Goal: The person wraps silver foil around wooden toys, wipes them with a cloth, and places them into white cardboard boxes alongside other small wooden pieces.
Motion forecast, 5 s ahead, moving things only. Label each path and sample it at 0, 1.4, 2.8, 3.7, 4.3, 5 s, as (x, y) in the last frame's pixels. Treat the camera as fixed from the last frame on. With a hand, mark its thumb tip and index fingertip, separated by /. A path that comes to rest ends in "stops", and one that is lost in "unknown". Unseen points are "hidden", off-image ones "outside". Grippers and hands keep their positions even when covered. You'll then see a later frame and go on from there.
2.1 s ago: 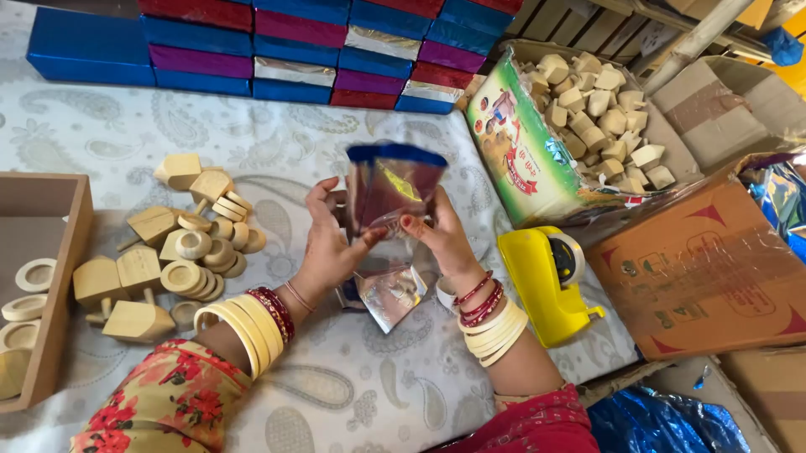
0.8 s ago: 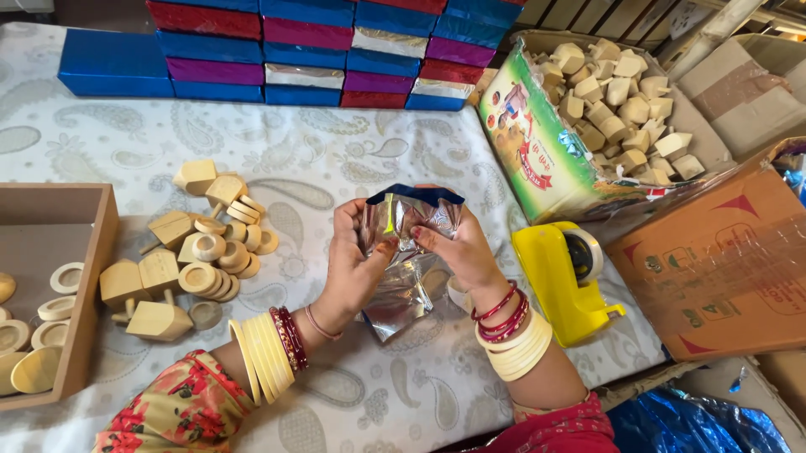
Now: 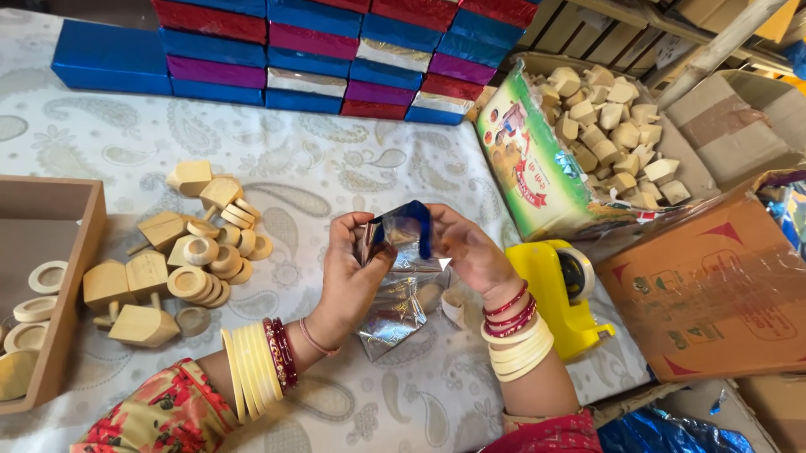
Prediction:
silver foil-wrapped box: (394, 277) (406, 277) (417, 292) (406, 291) (408, 289) (398, 280)
left hand: (390, 248)/(372, 218) (380, 240)/(377, 205) (397, 252)/(396, 225) (394, 251)/(395, 238) (392, 253)/(398, 241) (379, 243)/(390, 229)
right hand: (451, 226)/(418, 212) (420, 238)/(408, 234) (422, 236)/(417, 224) (445, 250)/(444, 213) (429, 271)/(418, 237) (419, 259)/(408, 233)

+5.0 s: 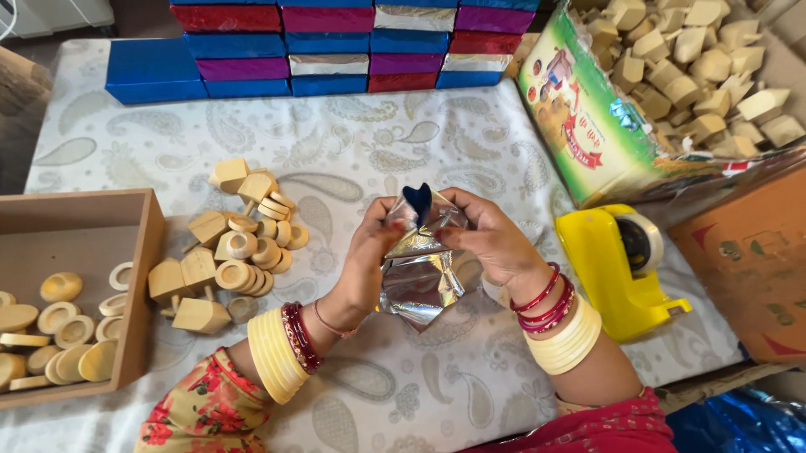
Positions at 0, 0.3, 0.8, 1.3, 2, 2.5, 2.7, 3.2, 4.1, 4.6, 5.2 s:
silver foil-wrapped box: (419, 260) (419, 259) (414, 267) (413, 271) (409, 277) (408, 277) (410, 276) (409, 264) (426, 250) (427, 241) (430, 238)
left hand: (397, 226)/(408, 211) (401, 234)/(411, 198) (415, 236)/(406, 204) (423, 260)/(414, 210) (408, 252)/(411, 236) (412, 257)/(413, 246) (412, 256)/(416, 237) (418, 244)/(402, 198) (429, 235)/(405, 198) (428, 229)/(400, 199) (429, 226)/(403, 203)
right hand: (439, 239)/(426, 212) (437, 238)/(424, 207) (434, 244)/(422, 216) (440, 223)/(439, 212) (466, 232)/(441, 234) (440, 235)/(431, 206) (428, 255)/(424, 210) (443, 251)/(454, 177) (673, 287)/(664, 287) (691, 315)/(712, 301) (683, 340)/(710, 337)

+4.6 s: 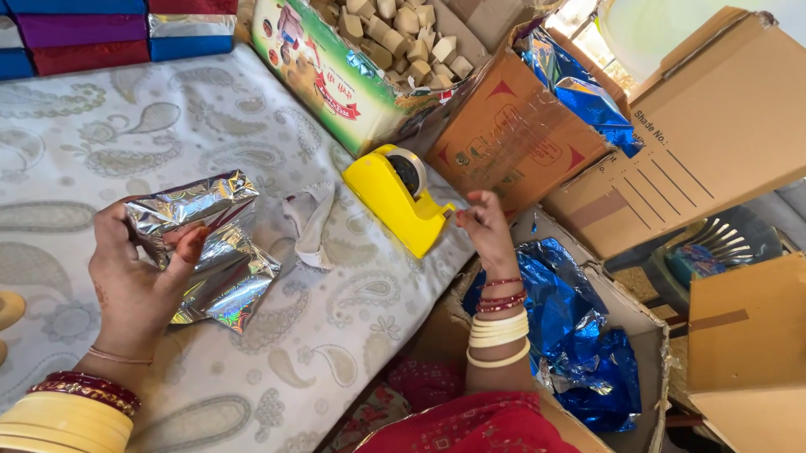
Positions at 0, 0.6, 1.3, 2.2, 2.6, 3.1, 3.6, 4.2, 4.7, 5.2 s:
silver foil-wrapped box: (208, 247) (211, 242) (205, 254) (194, 248) (233, 231) (273, 241) (237, 256) (239, 262) (236, 266) (233, 270)
left hand: (202, 232)/(146, 211) (204, 230)/(155, 216) (200, 236)/(142, 220) (181, 241)/(139, 227) (120, 240)/(72, 217) (233, 264)/(210, 222) (198, 249)/(186, 215) (202, 245)/(204, 239) (201, 243)/(199, 236) (202, 248)/(192, 235)
right hand: (457, 214)/(465, 199) (461, 236)/(474, 225) (210, 229)/(221, 179) (229, 246)/(247, 179) (277, 221)/(266, 186) (329, 221)/(322, 169) (265, 229)/(255, 177) (267, 225)/(262, 219) (277, 214)/(242, 208) (249, 249)/(226, 238)

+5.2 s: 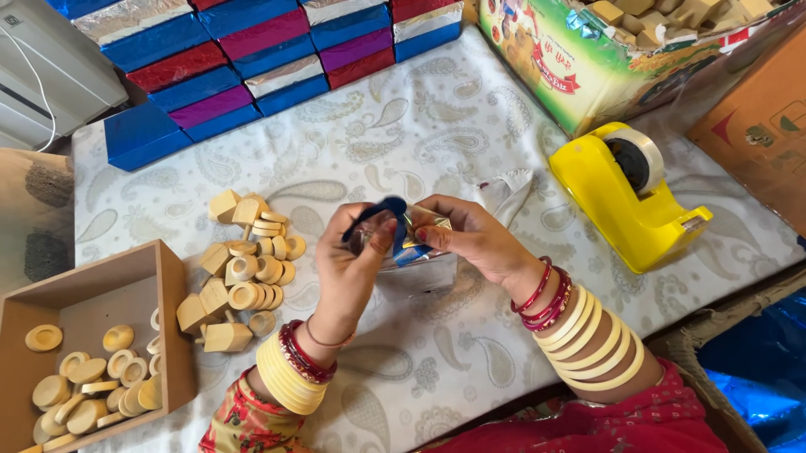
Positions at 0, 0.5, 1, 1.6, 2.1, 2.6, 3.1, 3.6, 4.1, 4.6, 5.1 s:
silver foil-wrapped box: (409, 252) (402, 254) (393, 247) (396, 240) (381, 240) (395, 230) (383, 238) (393, 253) (383, 252) (392, 262) (376, 261)
left hand: (389, 229)/(383, 217) (412, 259)/(349, 175) (377, 230)/(344, 179) (382, 229)/(347, 181) (370, 228)/(325, 191) (367, 230)/(325, 194) (365, 240)/(329, 198) (379, 272)/(354, 228) (373, 237)/(332, 185) (405, 253)/(362, 173) (357, 210)/(365, 192)
right hand: (423, 236)/(410, 221) (422, 240)/(407, 233) (422, 252)/(410, 210) (419, 216)/(416, 200) (410, 219)/(415, 186) (431, 197)/(412, 180) (408, 221)/(394, 200) (424, 211)/(401, 210) (412, 268)/(382, 211) (410, 234)/(389, 218) (407, 233)/(409, 197)

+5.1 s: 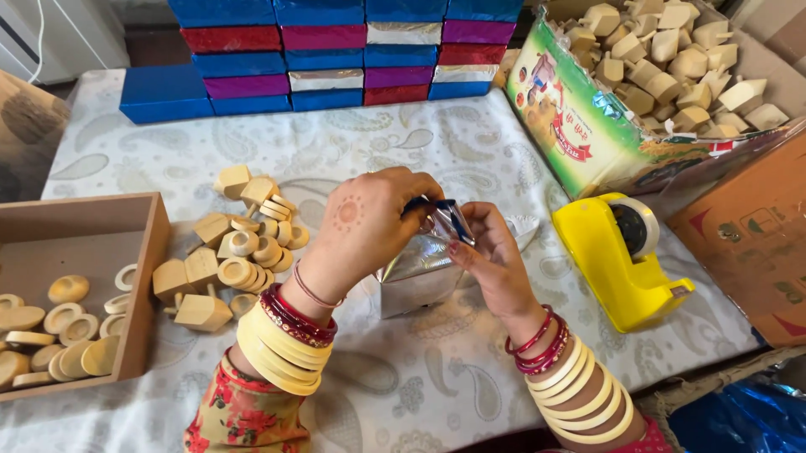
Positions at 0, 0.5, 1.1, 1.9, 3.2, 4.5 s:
silver foil-wrapped box: (422, 262) (414, 256) (411, 258) (419, 251) (443, 251) (438, 250)
left hand: (425, 210)/(436, 197) (421, 201)/(431, 196) (442, 230)/(421, 172) (402, 186)/(405, 157) (448, 262)/(454, 237) (442, 255)/(444, 230)
right hand: (452, 244)/(456, 216) (455, 239)/(461, 233) (448, 246)/(443, 235) (446, 248)/(443, 235) (460, 243)/(464, 226) (496, 223)/(484, 199)

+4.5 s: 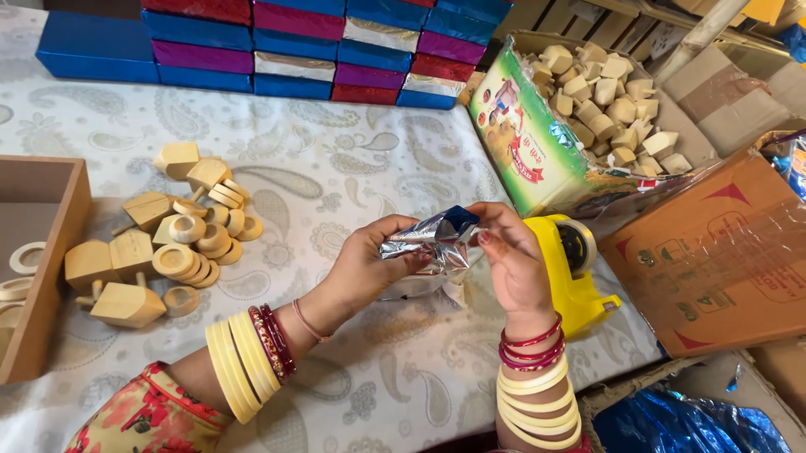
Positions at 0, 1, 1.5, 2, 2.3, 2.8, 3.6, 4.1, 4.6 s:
silver foil-wrapped box: (424, 255) (413, 262) (413, 266) (417, 264) (417, 261) (409, 262) (408, 260) (403, 256) (401, 254)
left hand: (428, 261)/(431, 237) (419, 256)/(418, 240) (413, 251)/(418, 229) (421, 264)/(418, 225) (402, 258)/(416, 234) (396, 244)/(413, 230) (403, 256)/(413, 237) (394, 254)/(405, 246) (402, 240)/(361, 192)
right hand: (484, 235)/(472, 211) (452, 246)/(452, 235) (440, 248)/(443, 238) (439, 244)/(445, 237) (437, 253)/(446, 233) (445, 260)/(441, 229) (445, 251)/(441, 244) (451, 251)/(444, 251) (434, 258)/(437, 248)

